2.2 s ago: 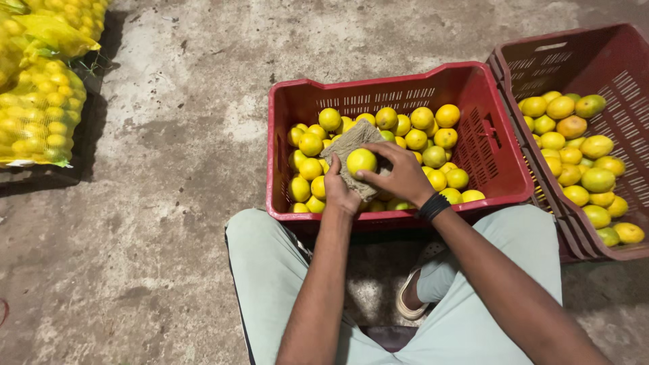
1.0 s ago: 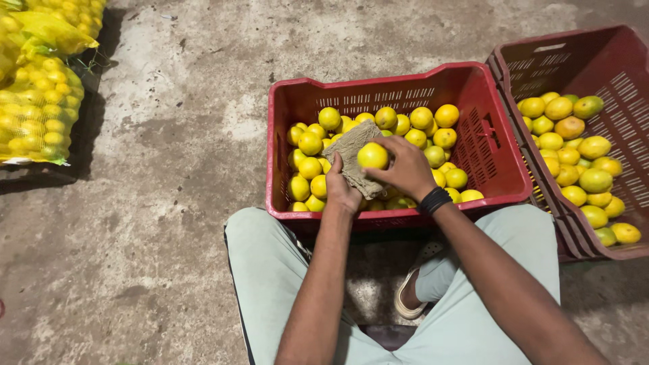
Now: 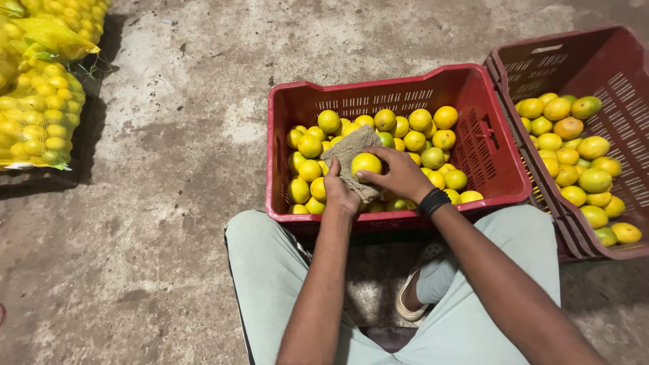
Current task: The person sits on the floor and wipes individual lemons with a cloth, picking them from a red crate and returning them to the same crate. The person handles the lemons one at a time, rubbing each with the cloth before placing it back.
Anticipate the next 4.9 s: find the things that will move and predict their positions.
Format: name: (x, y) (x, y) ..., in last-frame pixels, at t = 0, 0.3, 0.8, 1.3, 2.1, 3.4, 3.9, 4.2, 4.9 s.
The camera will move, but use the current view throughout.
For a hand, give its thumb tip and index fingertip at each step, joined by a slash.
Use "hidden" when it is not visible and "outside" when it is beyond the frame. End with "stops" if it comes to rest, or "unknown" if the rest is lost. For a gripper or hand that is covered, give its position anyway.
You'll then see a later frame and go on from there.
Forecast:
grey-beige cloth: (353, 154) (351, 154) (350, 151) (354, 150) (349, 154) (358, 161) (359, 168) (362, 166) (349, 158)
large yellow lemon: (366, 166) (366, 164) (357, 167) (360, 170) (362, 171) (537, 88) (593, 124) stops
round yellow lemon: (384, 120) (384, 120) (384, 120) (384, 120) (384, 120) (384, 120) (385, 122) (383, 122) (352, 155)
right hand: (359, 178)/(364, 152) (364, 182)/(368, 150) (360, 182)/(366, 153) (361, 184)/(363, 155) (364, 191)/(358, 154) (498, 96)/(493, 87) (382, 132)/(384, 110) (373, 127)/(377, 111) (355, 174)/(352, 145)

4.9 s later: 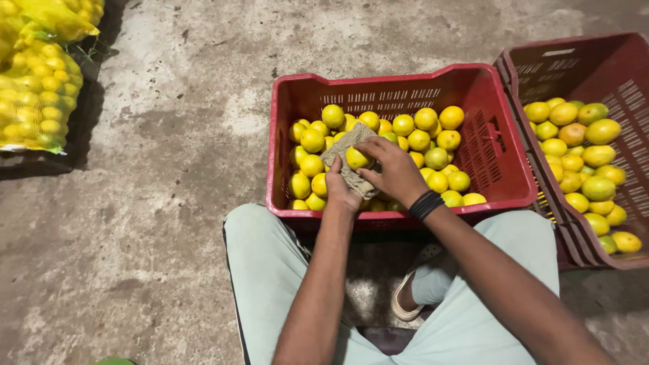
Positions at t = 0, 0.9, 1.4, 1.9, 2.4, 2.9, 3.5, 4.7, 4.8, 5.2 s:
grey-beige cloth: (350, 157) (358, 154) (354, 148) (354, 153) (356, 151) (359, 150) (365, 162) stops
round yellow lemon: (358, 157) (368, 175) (359, 173) (359, 174) (359, 173) (360, 175) (463, 143) (397, 176) (394, 176) (404, 165)
right hand: (358, 175)/(356, 146) (369, 187)/(365, 156) (359, 187)/(353, 156) (364, 186)/(361, 158) (361, 186)/(358, 161) (362, 190)/(359, 161) (475, 156)/(451, 112) (372, 182)/(372, 154) (368, 177)/(371, 158) (388, 148)/(386, 145)

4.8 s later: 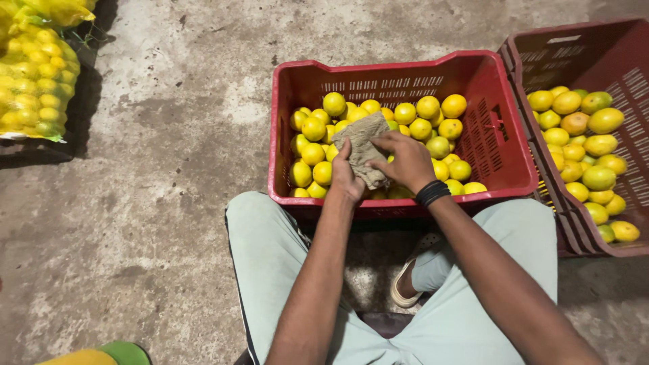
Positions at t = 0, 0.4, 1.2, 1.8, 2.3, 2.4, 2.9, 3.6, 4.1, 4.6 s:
round yellow lemon: (396, 160) (407, 149) (399, 151) (396, 155) (393, 164) (392, 164) (391, 180) (420, 185) (386, 134) (390, 129)
left hand: (346, 136)/(368, 131) (347, 138)/(369, 132) (347, 139)/(367, 137) (347, 140)/(367, 139) (340, 142)/(353, 141) (339, 142)/(353, 140) (336, 140)/(355, 138) (336, 131)/(358, 125) (372, 153)/(373, 134) (348, 135)/(369, 131)
right hand: (369, 163)/(373, 143) (390, 133)/(388, 130) (374, 153)/(378, 145) (374, 154)/(379, 153) (383, 142)/(383, 144) (380, 140)/(381, 142) (383, 153)/(385, 158) (419, 157)/(396, 161) (381, 152)/(387, 115) (381, 148)/(389, 121)

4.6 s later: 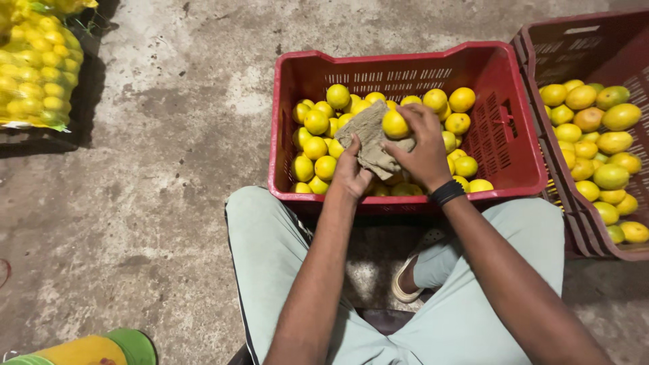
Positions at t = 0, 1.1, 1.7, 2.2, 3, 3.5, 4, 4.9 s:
grey-beige cloth: (374, 139) (371, 131) (373, 135) (380, 138) (369, 154) (387, 166) (381, 147) (375, 140)
round yellow lemon: (396, 124) (378, 149) (402, 139) (410, 143) (406, 166) (446, 331) (483, 190) (381, 148)
left hand: (353, 129)/(376, 124) (351, 127)/(376, 125) (353, 126)/(376, 120) (364, 128)/(383, 126) (363, 137)/(368, 130) (364, 143)/(367, 135) (370, 137)/(374, 131) (362, 129)/(384, 130)
right hand: (386, 143)/(396, 115) (380, 165)/(376, 133) (393, 152)/(401, 123) (389, 135)/(403, 129) (392, 141)/(390, 142) (426, 287)/(426, 290) (454, 202)/(449, 202) (380, 162)/(380, 132)

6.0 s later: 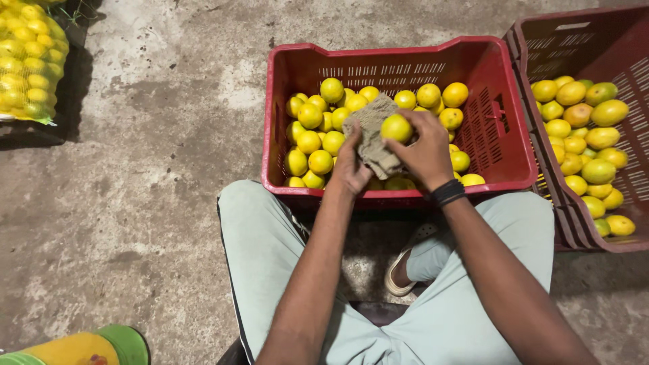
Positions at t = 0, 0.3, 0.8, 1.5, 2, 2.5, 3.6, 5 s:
round yellow lemon: (396, 129) (376, 152) (379, 145) (376, 146) (373, 146) (373, 146) (582, 129) (582, 129)
greenish-yellow lemon: hidden hidden hidden hidden hidden hidden (421, 166) (378, 145)
left hand: (355, 121)/(377, 117) (357, 124)/(377, 127) (358, 126)/(378, 128) (354, 127)/(374, 129) (353, 128)/(374, 128) (351, 128)/(370, 130) (347, 131)/(358, 127) (353, 128)/(375, 124)
right hand: (384, 144)/(397, 115) (373, 168)/(373, 134) (373, 160)/(379, 129) (374, 160)/(375, 131) (369, 161)/(375, 126) (370, 163)/(372, 128) (412, 166)/(417, 153) (386, 156)/(384, 127)

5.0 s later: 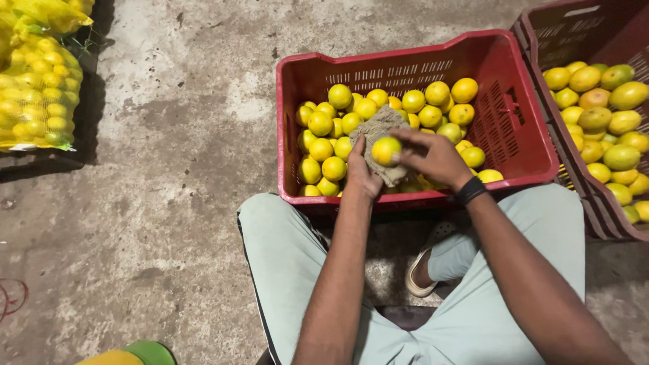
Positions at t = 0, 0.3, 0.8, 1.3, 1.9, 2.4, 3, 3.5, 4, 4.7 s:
greenish-yellow lemon: (386, 150) (391, 143) (388, 142) (388, 141) (376, 152) (379, 151) (379, 148) (380, 144) (379, 149) (388, 137)
right hand: (395, 161)/(391, 132) (390, 161)/(395, 131) (383, 160)/(393, 129) (383, 158)/(393, 127) (380, 169)/(383, 134) (381, 166)/(385, 131) (384, 159)/(386, 125) (385, 154)/(396, 114) (386, 153)/(390, 126) (383, 153)/(389, 122)

